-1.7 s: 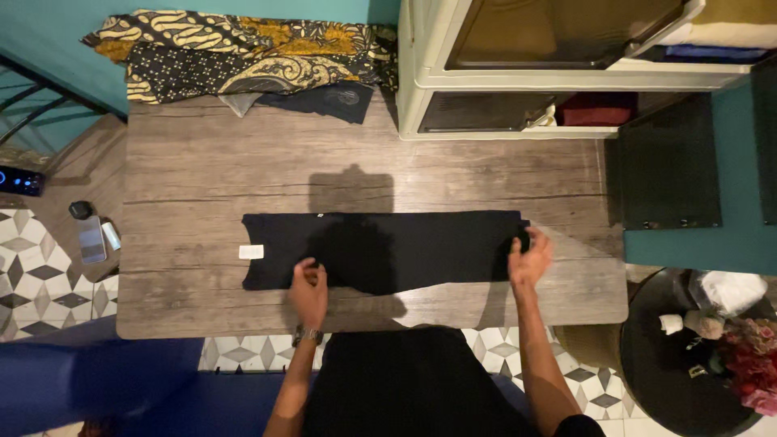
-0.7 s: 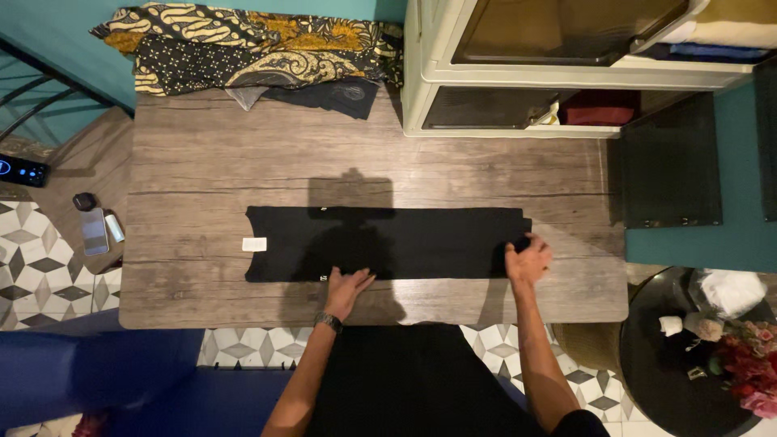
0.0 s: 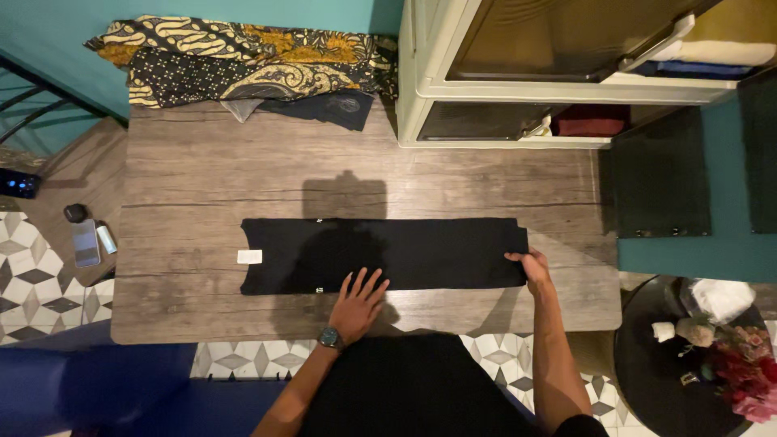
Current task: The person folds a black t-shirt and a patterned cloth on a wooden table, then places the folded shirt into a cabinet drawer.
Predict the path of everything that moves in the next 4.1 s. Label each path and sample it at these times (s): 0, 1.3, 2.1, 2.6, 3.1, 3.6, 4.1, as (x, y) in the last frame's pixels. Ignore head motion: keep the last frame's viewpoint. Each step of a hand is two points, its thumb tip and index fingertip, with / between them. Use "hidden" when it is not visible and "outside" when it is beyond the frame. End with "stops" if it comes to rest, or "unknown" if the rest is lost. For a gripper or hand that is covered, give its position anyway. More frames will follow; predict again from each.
black t-shirt with white lettering: (385, 254) (345, 257) (342, 259) (341, 259) (341, 259) (344, 259) (367, 254)
left hand: (383, 305)/(387, 279) (380, 256)/(373, 252) (376, 262)/(361, 254) (369, 259)/(359, 250) (392, 258)/(385, 231) (382, 281)/(369, 251) (381, 242)/(392, 230)
right hand: (506, 253)/(506, 242) (436, 225)/(432, 220) (436, 224)/(440, 215) (405, 258)/(419, 231) (403, 259)/(418, 229) (426, 270)/(437, 261) (418, 249)/(421, 238)

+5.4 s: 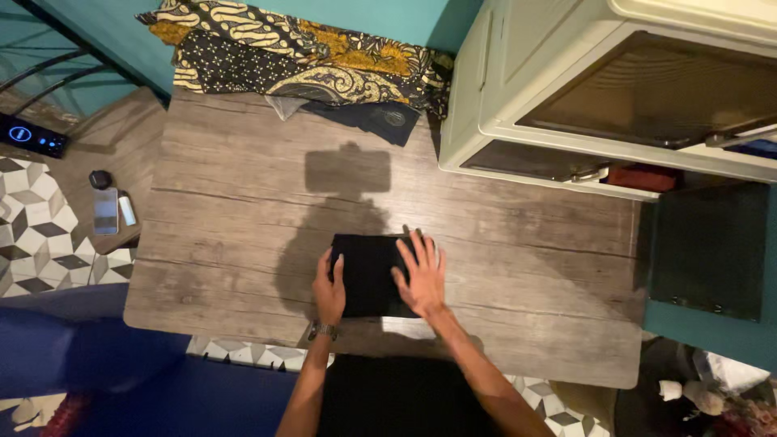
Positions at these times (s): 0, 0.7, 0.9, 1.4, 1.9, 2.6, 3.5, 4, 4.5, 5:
black t-shirt with white lettering: (374, 276) (381, 269) (381, 269) (385, 268) (386, 269) (388, 269) (387, 269) (381, 270) stops
left hand: (339, 258)/(331, 246) (369, 259)/(367, 237) (353, 261)/(339, 240) (349, 283)/(336, 279) (341, 276)/(332, 276) (351, 281)/(335, 269) (365, 293)/(361, 275) (335, 277)/(320, 257) (373, 269)/(370, 245) (346, 278)/(323, 262)
right hand: (395, 272)/(401, 242) (390, 270)/(407, 237) (391, 269)/(408, 237) (357, 330)/(367, 272) (385, 288)/(388, 261) (385, 301)/(371, 271) (385, 299)/(376, 271) (366, 289)/(366, 259) (391, 275)/(410, 243) (392, 273)/(409, 239)

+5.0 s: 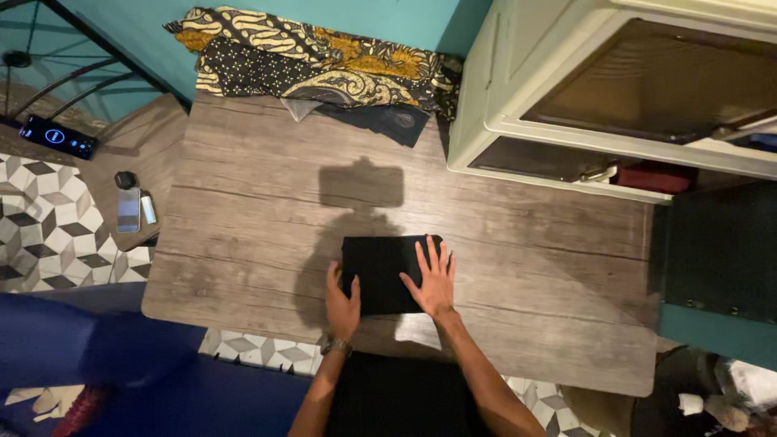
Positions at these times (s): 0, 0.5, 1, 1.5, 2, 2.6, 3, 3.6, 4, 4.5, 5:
black t-shirt with white lettering: (388, 274) (401, 280) (511, 310) (551, 299) (538, 296) (549, 300) (583, 286) (588, 89) (537, 70) (562, 68) (554, 74)
tinted cabinet door with white handle: (649, 83) (649, 83) (649, 83) (649, 83) (691, 77) (611, 160) stops
left hand: (356, 278)/(334, 262) (379, 281)/(377, 278) (472, 289)/(465, 267) (528, 277)/(519, 257) (724, 168)/(714, 102) (516, 283)/(493, 269) (549, 276)/(539, 251) (515, 59)/(545, 45) (531, 75)/(519, 71) (600, 84)/(589, 72) (610, 94)/(597, 73)
right hand: (401, 275)/(419, 243) (401, 334)/(405, 289) (521, 308)/(521, 292) (563, 282)/(572, 269) (556, 286)/(571, 273) (559, 302)/(560, 279) (605, 288)/(594, 265) outside/(645, 0) outside outside (531, 47)/(536, 36)

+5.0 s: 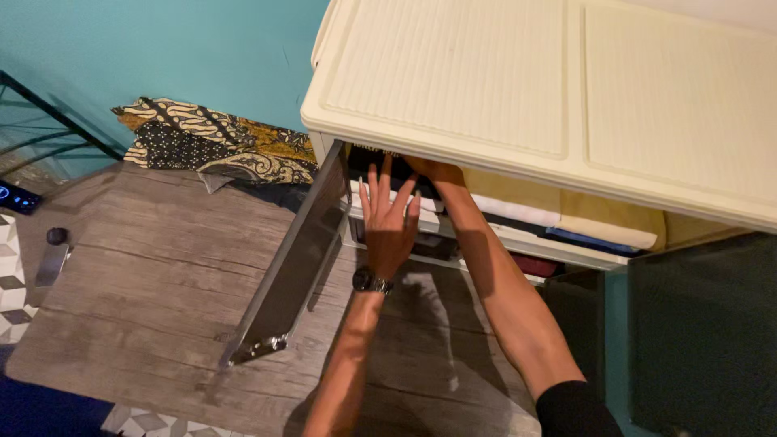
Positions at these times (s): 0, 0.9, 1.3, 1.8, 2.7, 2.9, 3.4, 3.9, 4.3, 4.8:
black t-shirt with white lettering: (395, 172) (403, 149) hidden hidden hidden hidden hidden hidden hidden hidden
black and gold batik shirt: (216, 144) (216, 144) (216, 144) (216, 144) (216, 144) (220, 137) (187, 102) (116, 171) (130, 268) (130, 329)
tinted cabinet door with white handle: (291, 261) (399, 236) (445, 185) (433, 181) (428, 197) stops
left hand: (415, 194)/(410, 176) (416, 289)/(409, 270) (471, 251)/(455, 216) (453, 263)/(447, 229) (277, 241)/(285, 231) (277, 221)/(282, 206) (247, 203)/(246, 185) (218, 255)/(209, 229) (149, 288)/(167, 274) (139, 321)/(162, 309)
right hand: (398, 147)/(408, 138) (428, 305)/(441, 293) (492, 228)/(497, 220) (489, 231)/(497, 222) (327, 218)/(338, 194) (345, 213)/(350, 180) (314, 180)/(307, 174) (235, 270)/(222, 269) (238, 314)/(234, 257) (241, 341)/(223, 306)

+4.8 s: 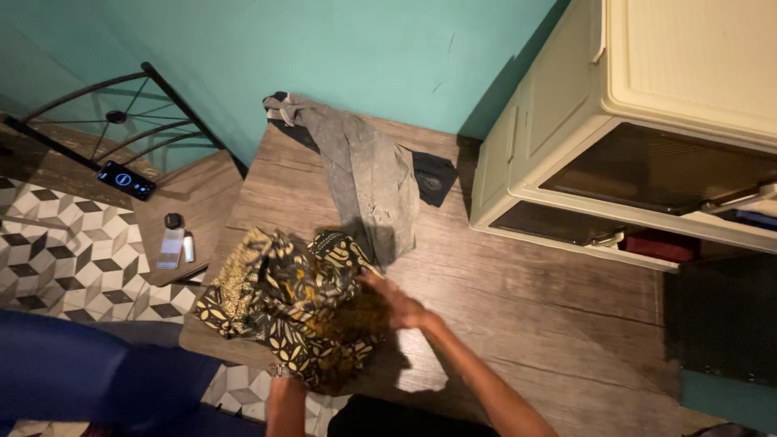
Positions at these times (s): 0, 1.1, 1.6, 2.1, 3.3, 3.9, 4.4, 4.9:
black and gold batik shirt: (297, 303) (346, 298) (374, 279) (386, 286) (387, 300) (405, 294) (406, 297) (396, 289)
left hand: (284, 299)/(302, 288) (332, 282)/(355, 283) (331, 260)/(335, 249) (366, 302)/(356, 286) (351, 294)/(353, 270) (329, 283)/(324, 266) (355, 244)/(348, 240) (340, 211)/(330, 210)
right hand: (382, 320)/(362, 286) (419, 200)/(416, 193) (421, 283)/(408, 267) (433, 311)/(439, 299) (446, 341)/(455, 324) (505, 343)/(501, 338) (508, 308)/(518, 297) (480, 209)/(499, 188)

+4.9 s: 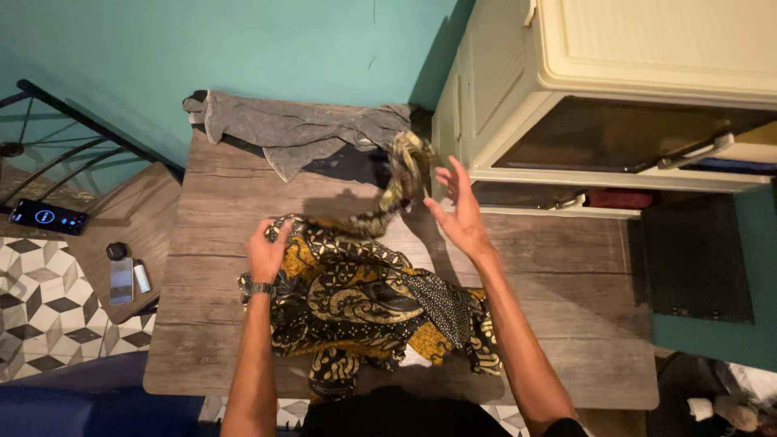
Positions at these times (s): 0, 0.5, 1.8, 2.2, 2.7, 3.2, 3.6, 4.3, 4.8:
black and gold batik shirt: (364, 297) (362, 293) (361, 289) (369, 281) (370, 282) (387, 258) (384, 262) (382, 274) (394, 287)
left hand: (288, 224)/(278, 223) (279, 231)/(272, 235) (274, 234)/(266, 235) (271, 241)/(266, 251) (260, 238)/(258, 241) (278, 208)/(259, 194) (298, 332)/(300, 333) (286, 405)/(275, 390) (325, 336)/(332, 326)
right hand: (434, 200)/(450, 173) (463, 293)/(460, 294) (478, 302)/(485, 285) (506, 293)/(511, 280) (514, 270)/(511, 262) (532, 248)/(542, 245) (456, 337)/(460, 351) (543, 351)/(540, 352) (554, 370)/(550, 369)

